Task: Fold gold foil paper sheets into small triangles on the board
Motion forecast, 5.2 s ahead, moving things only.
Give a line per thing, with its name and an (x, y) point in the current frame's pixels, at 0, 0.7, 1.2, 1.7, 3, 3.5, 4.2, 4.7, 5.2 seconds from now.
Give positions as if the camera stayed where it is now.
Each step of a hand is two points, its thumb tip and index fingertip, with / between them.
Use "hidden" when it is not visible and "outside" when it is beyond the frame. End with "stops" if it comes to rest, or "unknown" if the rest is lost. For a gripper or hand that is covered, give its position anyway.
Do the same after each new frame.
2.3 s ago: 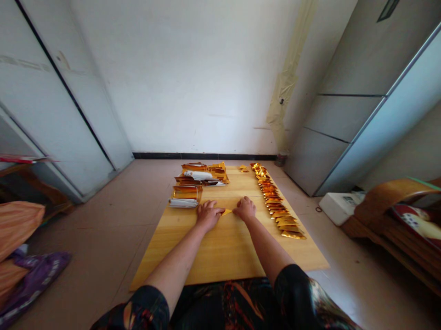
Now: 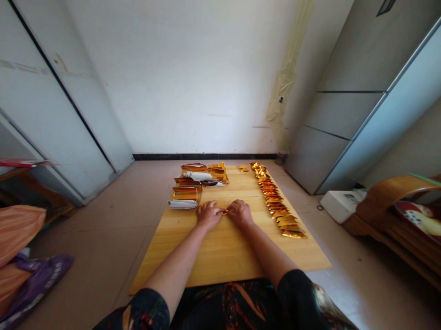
left hand: (222, 212)/(224, 211) (219, 209)/(221, 204) (223, 207)/(223, 203) (223, 211)/(223, 201) (225, 210)/(223, 202) (225, 209)/(228, 205) (225, 208)/(227, 205) (224, 208)/(225, 204) (224, 206)/(224, 201)

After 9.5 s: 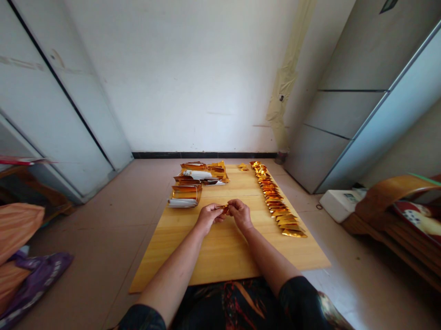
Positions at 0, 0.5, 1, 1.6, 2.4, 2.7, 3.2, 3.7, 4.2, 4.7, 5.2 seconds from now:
small gold foil paper sheet: (225, 208) (223, 210) (221, 209) (222, 210) (226, 212) (222, 218) (224, 217) (224, 217) (225, 218) (222, 216) (220, 216)
left hand: (225, 209)/(224, 208) (226, 209)/(224, 211) (223, 212)/(223, 211) (223, 209)/(222, 209) (221, 214)/(227, 212) (215, 218)/(224, 218) (221, 222)/(224, 226) (218, 225)/(225, 225) (217, 228)/(224, 225) (221, 221)/(221, 222) (217, 222)/(221, 219)
right hand: (228, 206)/(228, 204) (227, 210)/(224, 208) (226, 212)/(221, 212) (225, 212)/(220, 213) (231, 212)/(228, 214) (227, 216)/(227, 220) (231, 220)/(227, 224) (225, 220)/(226, 217) (231, 221)/(230, 218) (228, 216)/(224, 214) (227, 219)/(223, 219)

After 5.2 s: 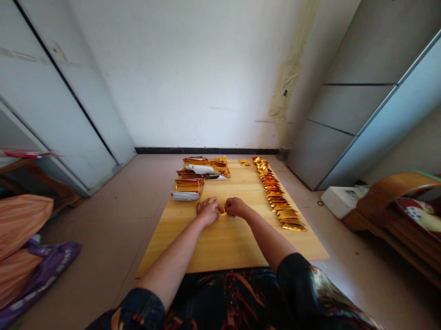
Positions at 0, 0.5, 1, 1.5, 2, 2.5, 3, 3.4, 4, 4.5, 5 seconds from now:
left hand: (219, 216)/(223, 212) (218, 216)/(223, 213) (223, 211)/(227, 211) (220, 208)/(225, 210) (220, 203)/(217, 195) (226, 204)/(220, 194) (226, 205)/(220, 193) (226, 206)/(220, 192) (226, 205)/(221, 193) (226, 206)/(221, 195) (228, 206)/(225, 200)
right hand: (228, 212)/(225, 212) (231, 213)/(226, 213) (229, 212)/(226, 213) (230, 208)/(228, 212) (229, 204)/(227, 207) (229, 201)/(226, 204) (228, 203)/(226, 204) (228, 204)/(226, 206) (227, 204)/(226, 207) (226, 206)/(225, 200) (228, 203)/(226, 206)

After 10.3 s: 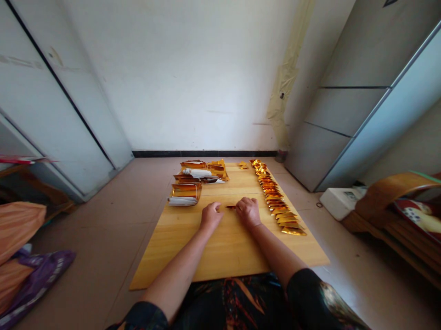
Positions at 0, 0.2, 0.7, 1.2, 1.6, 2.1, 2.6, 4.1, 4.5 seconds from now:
small gold foil paper sheet: (232, 207) (235, 198) (233, 197) (236, 191) (239, 188) (238, 189) stops
left hand: (220, 213)/(222, 205) (217, 211)/(220, 204) (231, 199)/(230, 195) (233, 193)/(233, 190) (234, 192)/(235, 186) (234, 192)/(238, 192) stops
right hand: (237, 205)/(238, 209) (241, 197)/(241, 201) (237, 196)/(238, 200) (240, 194)/(240, 197) (243, 189)/(244, 192) (242, 189)/(242, 191) (239, 189)/(237, 191) (242, 191)/(241, 193) (238, 192)/(241, 192)

